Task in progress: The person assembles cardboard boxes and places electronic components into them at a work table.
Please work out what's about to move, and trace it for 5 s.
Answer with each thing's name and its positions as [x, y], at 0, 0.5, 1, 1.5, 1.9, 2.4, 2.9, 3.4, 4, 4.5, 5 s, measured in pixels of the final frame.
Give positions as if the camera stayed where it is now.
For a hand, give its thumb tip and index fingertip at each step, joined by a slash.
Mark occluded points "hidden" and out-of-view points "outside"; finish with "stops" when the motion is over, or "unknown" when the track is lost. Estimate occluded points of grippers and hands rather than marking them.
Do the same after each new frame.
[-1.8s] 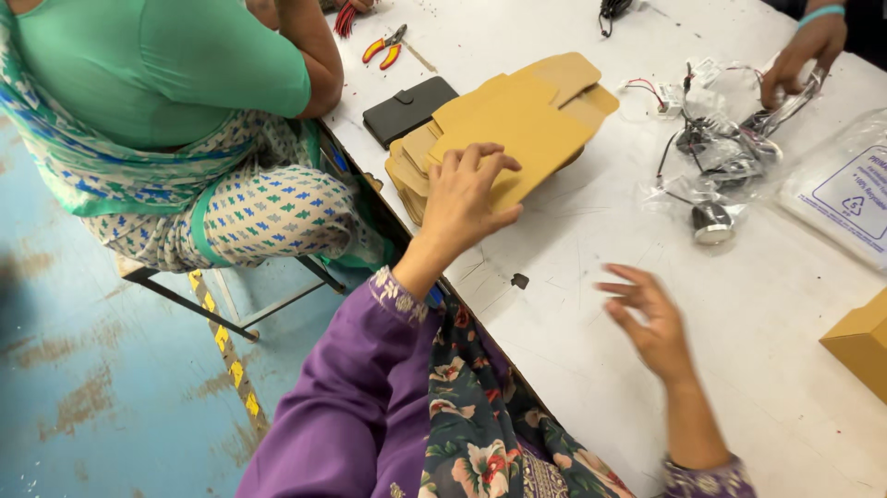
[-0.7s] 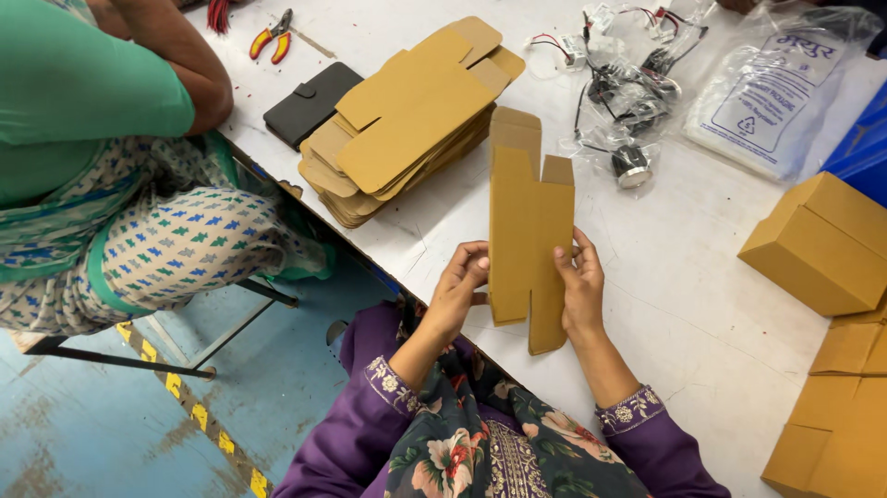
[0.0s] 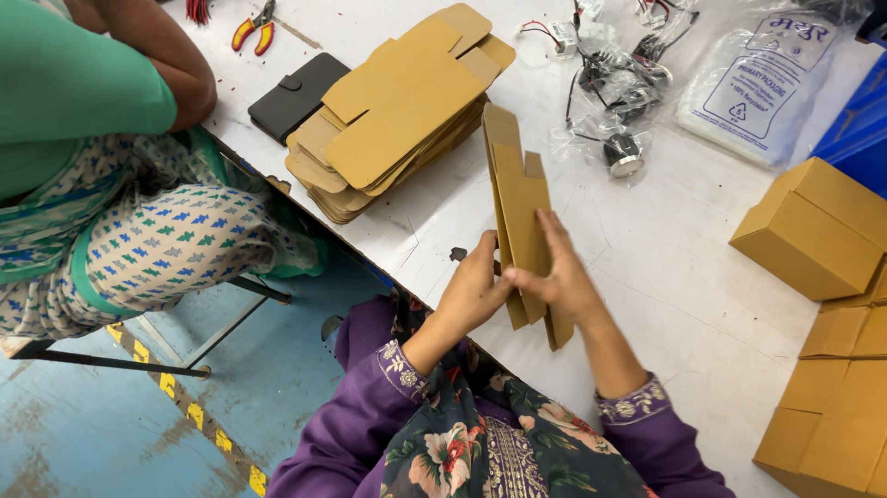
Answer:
brown cardboard box: [532, 238] [559, 216] [540, 213] [670, 177] [608, 262] [608, 273] [598, 284] [579, 294] [587, 287] [564, 301] [547, 320]
brown cardboard box: [503, 208] [514, 224] [506, 192] [394, 123] [407, 126] stops
left hand: [516, 267]/[503, 240] [516, 263]/[503, 245] [520, 245]/[501, 223] [382, 152]/[363, 123] [498, 225]/[489, 191] [553, 268]/[542, 227] [592, 317]/[593, 225] [583, 306]/[588, 254] [612, 277]/[582, 250] [570, 278]/[570, 252] [546, 272]/[543, 255]
right hand: [510, 278]/[545, 210] [572, 261]/[603, 201] [545, 241]/[561, 215] [706, 214]/[708, 198] [586, 285]/[643, 209] [581, 294]/[602, 219] [636, 296]/[590, 206] [602, 301]/[616, 261] [616, 296]/[665, 247] [587, 304]/[629, 244] [561, 325]/[597, 262]

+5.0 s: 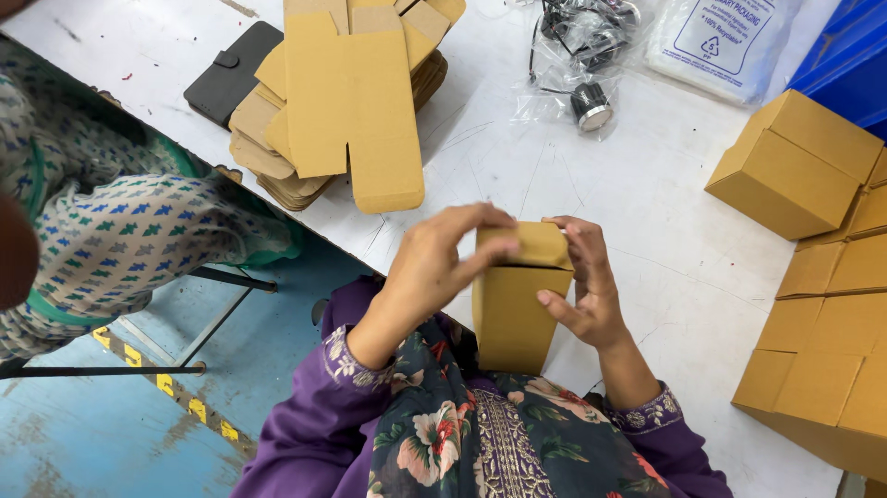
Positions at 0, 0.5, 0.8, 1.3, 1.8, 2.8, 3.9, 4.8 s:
brown cardboard box: [523, 293] [519, 307] [509, 304] [532, 293] [530, 279] [533, 275] [534, 286] [520, 327]
left hand: [517, 245]/[513, 226] [522, 271]/[518, 253] [527, 265]/[520, 247] [552, 291]/[530, 235] [545, 282]/[533, 242] [528, 271]/[493, 227] [543, 330]/[547, 281] [529, 313]/[513, 289]
right hand: [540, 295]/[572, 227] [537, 298]/[542, 237] [539, 289]/[548, 232] [577, 268]/[588, 224] [561, 268]/[577, 232] [555, 261]/[568, 222] [547, 301]/[571, 256] [542, 303]/[545, 288]

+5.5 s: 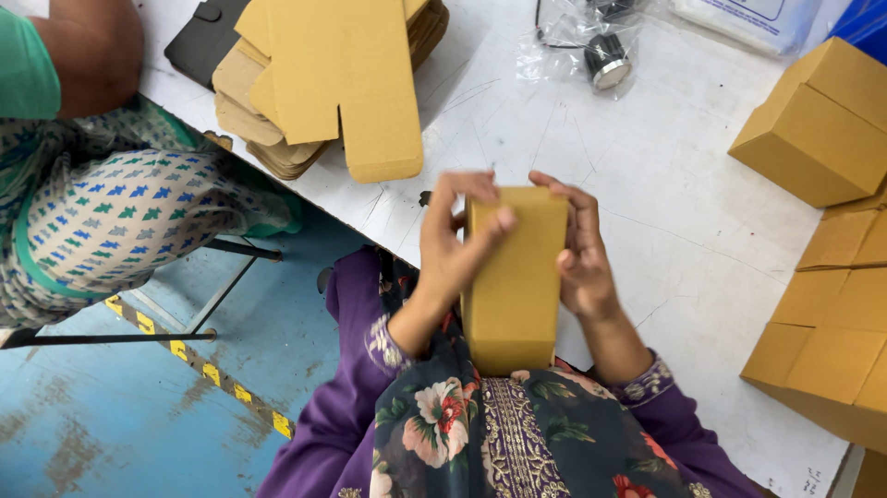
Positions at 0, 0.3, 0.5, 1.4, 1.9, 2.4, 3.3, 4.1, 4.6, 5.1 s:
brown cardboard box: [514, 274] [562, 200] [571, 234] [523, 186] [523, 183] [513, 190] [521, 170] [516, 166] [518, 164] [508, 173]
bagged black lamp with cable and white driver: [606, 59] [606, 59] [606, 59] [619, 82] [719, 88] [516, 209] [518, 182] [510, 178] [524, 173] [488, 192]
left hand: [511, 216]/[494, 197] [508, 208]/[488, 129] [522, 299]/[528, 175] [523, 242]/[481, 164] [525, 241]/[484, 165] [525, 242]/[487, 166] [523, 224]/[483, 149] [517, 221]/[476, 146] stops
right hand: [552, 251]/[554, 196] [592, 167]/[559, 164] [560, 196]/[538, 196] [626, 58]/[603, 55] [791, 117]/[785, 44] [530, 204]/[530, 181] [588, 280]/[596, 267] [502, 287]/[523, 235] [564, 245]/[588, 211] [574, 181]/[529, 176]

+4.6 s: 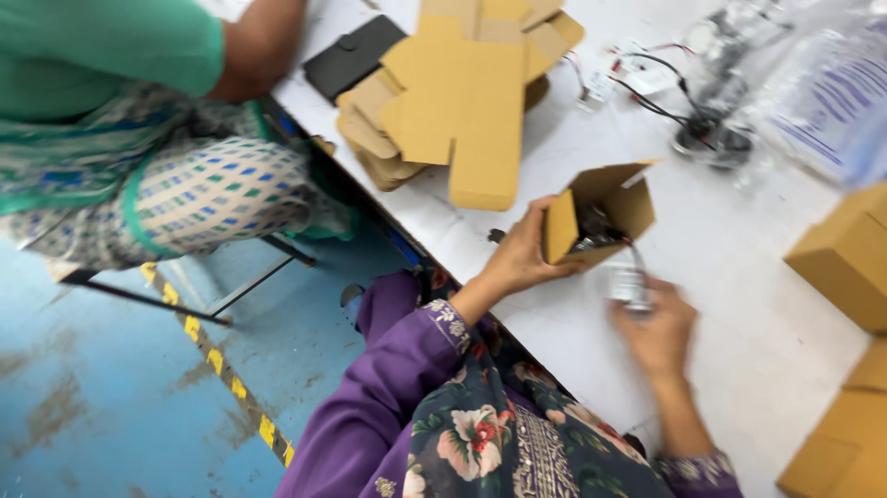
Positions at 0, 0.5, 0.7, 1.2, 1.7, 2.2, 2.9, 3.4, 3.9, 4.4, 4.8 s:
brown cardboard box: [596, 219] [584, 224] [581, 223] [594, 226] [592, 230] [585, 229] [587, 204] [581, 234] [584, 239] [569, 240] [571, 242]
brown cardboard box: [464, 100] [464, 100] [464, 100] [464, 100] [464, 100] [464, 100] [464, 100] [464, 100] [429, 197] [422, 216] [424, 110]
bagged black lamp with cable and white driver: [596, 228] [596, 229] [592, 226] [615, 231] [615, 231] [615, 231] [581, 220] hidden hidden hidden hidden
left hand: [585, 272]/[561, 197] [578, 270]/[559, 196] [577, 272]/[558, 198] [568, 277]/[535, 190] [587, 236]/[567, 184] [595, 336]/[596, 279] [596, 297]/[583, 242] [560, 221]/[559, 185] [526, 245]/[530, 217] [402, 247]/[381, 228] [401, 153]/[396, 141]
right hand: [614, 304]/[643, 278] [659, 241]/[620, 227] [624, 229]/[597, 218] [722, 216]/[721, 195] [611, 223]/[601, 194] [614, 247]/[626, 196] [604, 228]/[597, 208] [590, 238]/[597, 201] [616, 256]/[596, 238] [570, 260]/[594, 230] [575, 248]/[578, 232]

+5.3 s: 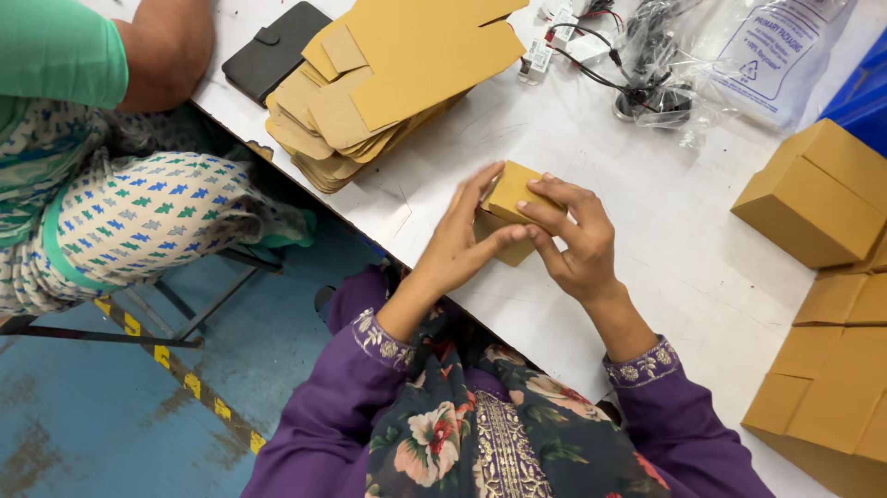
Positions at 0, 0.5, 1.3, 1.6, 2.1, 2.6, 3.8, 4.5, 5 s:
brown cardboard box: [517, 208] [581, 198] [868, 119] outside [869, 141] stops
brown cardboard box: [423, 58] [423, 58] [423, 58] [423, 58] [423, 58] [510, 16] [547, 231] [556, 249] [567, 233]
left hand: [519, 233]/[497, 165] [538, 254]/[540, 192] [546, 253]/[552, 235] [542, 263]/[546, 247] [544, 269]/[550, 258] [541, 264]/[549, 256] [495, 217]/[478, 201] [550, 285]/[541, 219] [541, 244]/[519, 166]
right hand: [525, 225]/[520, 205] [535, 241]/[535, 214] [785, 190]/outside [862, 175]/outside [628, 116]/[654, 48] [614, 22]/[591, 3] [534, 298]/[561, 189] [601, 308]/[534, 209] [598, 280]/[569, 193]

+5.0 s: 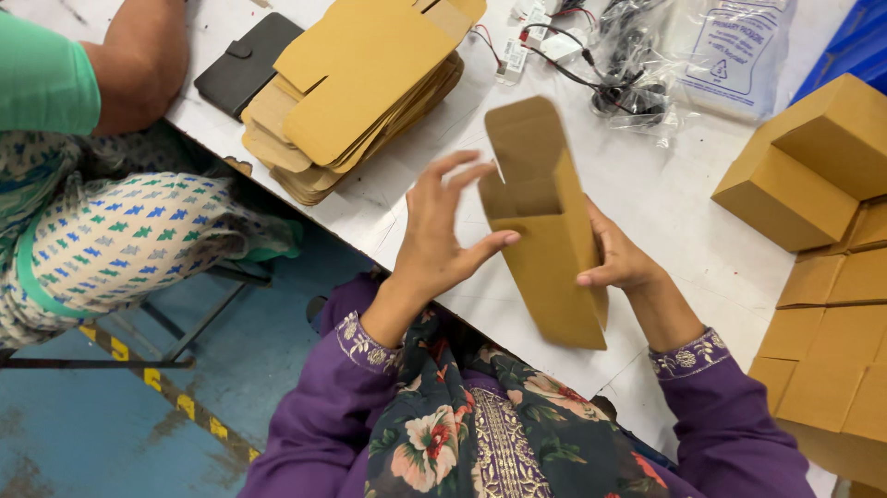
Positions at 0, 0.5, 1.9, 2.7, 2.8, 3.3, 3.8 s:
brown cardboard box: [547, 235] [546, 242] [520, 273] [511, 275] [512, 277] [504, 261] [553, 284]
left hand: [519, 249]/[491, 172] [540, 266]/[528, 192] [523, 259]/[519, 233] [521, 298]/[507, 252] [522, 298]/[508, 258] [503, 232]/[487, 217] [497, 297]/[508, 229]
right hand: [578, 281]/[547, 196] [565, 257]/[577, 185] [521, 283]/[581, 212] [512, 291]/[545, 258] [514, 292]/[546, 259] [514, 253]/[536, 211] [547, 198]/[502, 210]

